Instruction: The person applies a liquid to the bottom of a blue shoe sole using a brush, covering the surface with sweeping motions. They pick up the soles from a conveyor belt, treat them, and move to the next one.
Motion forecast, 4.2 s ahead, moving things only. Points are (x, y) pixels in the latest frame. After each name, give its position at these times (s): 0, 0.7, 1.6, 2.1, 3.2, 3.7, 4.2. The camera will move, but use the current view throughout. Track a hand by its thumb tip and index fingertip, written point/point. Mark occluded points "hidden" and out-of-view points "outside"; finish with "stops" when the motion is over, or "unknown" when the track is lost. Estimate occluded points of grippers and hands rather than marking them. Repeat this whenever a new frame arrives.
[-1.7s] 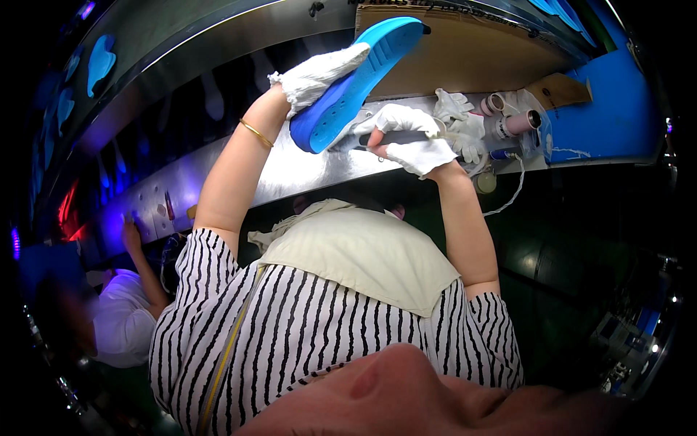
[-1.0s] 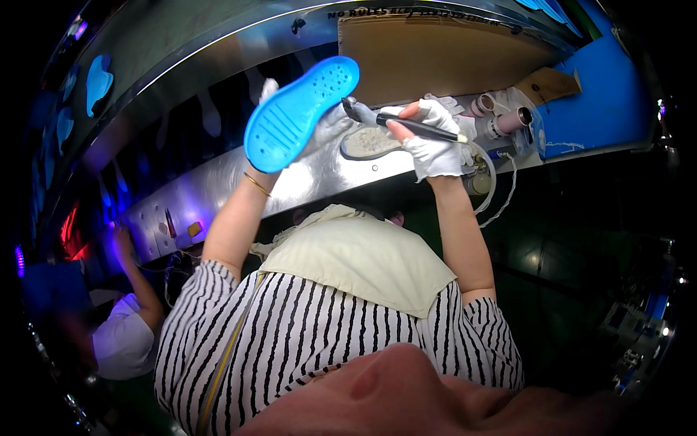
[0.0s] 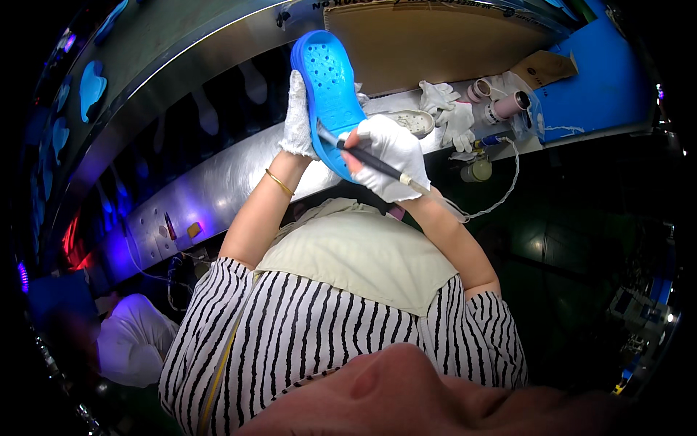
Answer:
blue shoe sole: (333, 104) (328, 70) (318, 64) (348, 62) (360, 108) (356, 78) (348, 90)
black-handled brush with feed tube: (363, 156) (382, 138) (368, 164) (358, 151) (386, 137) (372, 138) (350, 166)
left hand: (291, 73)/(345, 72) (273, 68)/(345, 53) (259, 56)/(329, 45) (285, 49)/(337, 53) (342, 71)/(355, 83) (308, 65)/(348, 72) (307, 83)/(351, 84)
right hand: (349, 152)/(355, 139) (364, 145)/(371, 134) (352, 173)/(356, 167) (349, 162)/(349, 152) (373, 152)/(372, 145) (353, 148)/(357, 140) (336, 153)/(339, 147)

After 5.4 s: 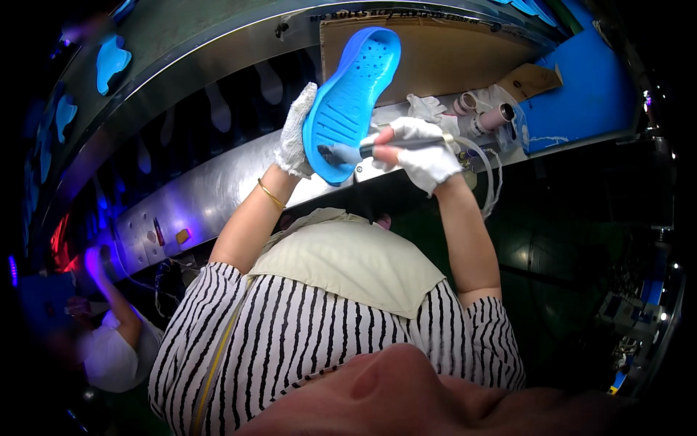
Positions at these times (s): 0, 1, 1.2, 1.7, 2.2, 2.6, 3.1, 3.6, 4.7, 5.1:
blue shoe sole: (348, 104) (341, 104) (350, 109) (337, 110) (337, 106) (344, 110) (358, 114) (362, 113) (345, 104) hidden
black-handled brush with feed tube: (387, 147) (414, 124) (377, 131) (404, 110) (402, 130) (382, 149) (377, 139) (404, 115) (427, 107) (427, 106)
left hand: (311, 87)/(347, 94) (308, 84)/(342, 91) (312, 89)/(349, 98) (311, 88)/(339, 94) (305, 90)/(333, 87) (311, 89)/(343, 96) (338, 94)/(356, 92) (339, 92)/(360, 96) (308, 84)/(348, 92) outside
right hand: (376, 154)/(378, 145) (400, 117)/(403, 119) (369, 119)/(376, 121) (393, 98)/(400, 101) (393, 121)/(398, 123) (372, 142)/(377, 143) (365, 137)/(372, 139) (392, 110)/(400, 113) (427, 110)/(432, 101) (420, 116)/(437, 102)

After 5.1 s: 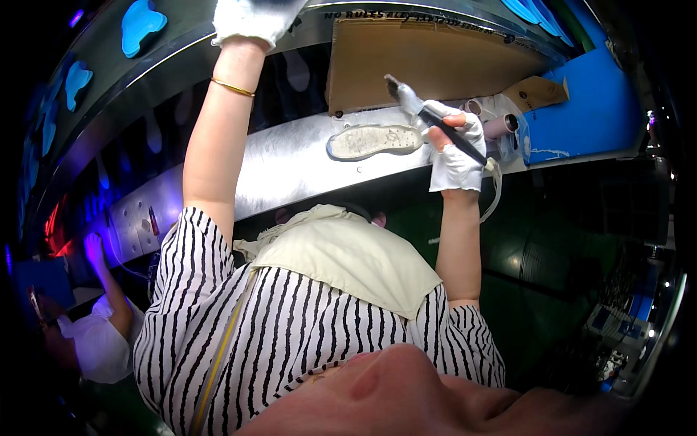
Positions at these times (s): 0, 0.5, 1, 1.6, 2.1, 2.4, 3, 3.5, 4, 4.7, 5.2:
blue shoe sole: (141, 26) (146, 11) (162, 82) (351, 151) (358, 154) (347, 151) (337, 128) (304, 92) (299, 87) (306, 74) (353, 89)
black-handled brush with feed tube: (438, 123) (418, 125) (410, 128) (409, 124) (394, 133) (379, 155) (394, 162) (366, 169) (383, 150) (372, 155) (371, 157)
left hand: outside (171, 22)/(160, 11) unknown
right hand: (429, 132)/(448, 121) (403, 135)/(418, 123) (395, 134)/(406, 125) (395, 121)/(411, 111) (372, 132)/(388, 119) (361, 157)/(372, 145) (375, 169)/(381, 160) (355, 171)/(361, 163) (377, 154)/(386, 144) (359, 165)/(366, 154) (365, 173)/(365, 163)

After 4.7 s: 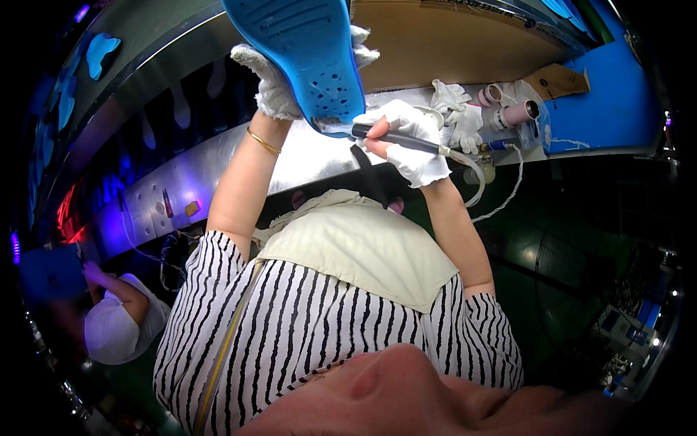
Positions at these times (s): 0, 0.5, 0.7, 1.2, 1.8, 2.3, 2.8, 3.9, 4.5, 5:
blue shoe sole: (307, 49) (357, 62) (357, 66) (347, 73) (329, 54) (352, 116) (352, 103) (351, 62) (338, 47) (325, 40)
black-handled brush with feed tube: (381, 134) (380, 136) (391, 129) (389, 124) (431, 112) (425, 92) (385, 138) (381, 149) (383, 132) (381, 155)
left hand: (220, 63)/(341, 12) (317, 35)/(378, 34) (337, 18)/(376, 40) (366, 20)/(371, 44) (265, 19)/(343, 15) (324, 79)/(369, 85) (313, 69)/(366, 68) (289, 51)/(369, 42) (271, 41)/(350, 26) (272, 27)/(342, 21)
right hand: (368, 144)/(374, 133) (374, 153)/(373, 142) (381, 145)/(381, 133) (379, 135)/(380, 131) (415, 123)/(422, 114) (401, 87)/(416, 83) (370, 129)/(379, 115) (371, 143)/(377, 136) (370, 139)/(373, 131) (372, 160)/(376, 152)

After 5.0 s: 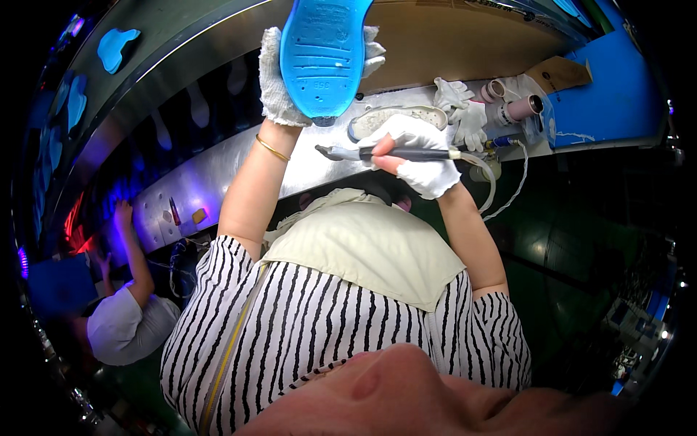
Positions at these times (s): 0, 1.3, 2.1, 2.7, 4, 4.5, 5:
blue shoe sole: (325, 41) (376, 85) (372, 91) (342, 55) outside stops
blue shoe sole: (115, 48) (115, 48) (115, 48) (115, 48) (73, 160) (337, 143) (375, 132)
black-handled brush with feed tube: (387, 154) (406, 102) (445, 81) (445, 130) (440, 103) (421, 110) (414, 111)
left hand: (271, 32)/(340, 21) (370, 49)/(379, 63) (339, 61)/(385, 78) (287, 38)/(352, 42) (31, 179)/(49, 131) (268, 84)/(344, 76) (318, 83)/(374, 78)
right hand: (378, 159)/(382, 151) (396, 118)/(396, 109) (428, 78)/(438, 73) (435, 131)/(436, 127) (427, 106)/(441, 93) (403, 109)/(418, 97) (387, 108)/(402, 98)

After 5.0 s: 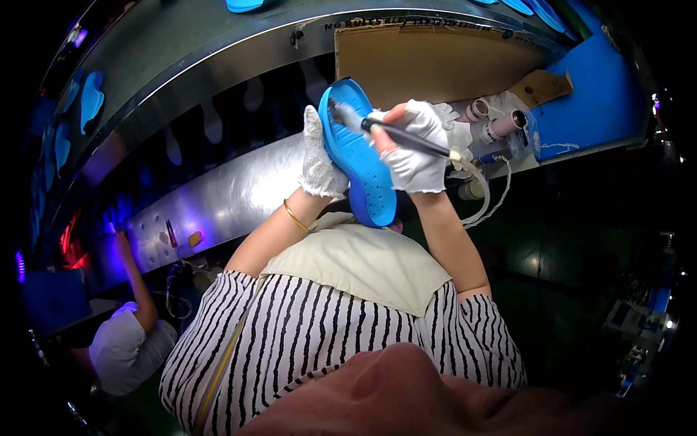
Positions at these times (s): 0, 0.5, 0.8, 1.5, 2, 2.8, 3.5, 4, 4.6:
blue shoe sole: (357, 153) (340, 153) (355, 158) (293, 93) (356, 111) (349, 125) (341, 144) (347, 145) (337, 130)
black-handled brush with feed tube: (393, 133) (373, 179) (391, 183) (374, 170) (381, 174) (390, 153) (410, 134) (371, 159) (396, 160)
left hand: (305, 107)/(357, 102) (290, 95)/(351, 98) (322, 137)/(359, 142) (231, 111)/(327, 61) (304, 109)/(354, 78) (359, 84)/(362, 87) (314, 121)/(350, 121) (312, 107)/(355, 104) (281, 104)/(349, 94)
right hand: (369, 130)/(382, 121) (359, 173)/(367, 166) (381, 185)/(389, 177) (371, 171)/(374, 159) (376, 186)/(375, 178) (384, 167)/(381, 164) (388, 131)/(396, 123) (364, 154)/(365, 142) (377, 162)/(383, 150)

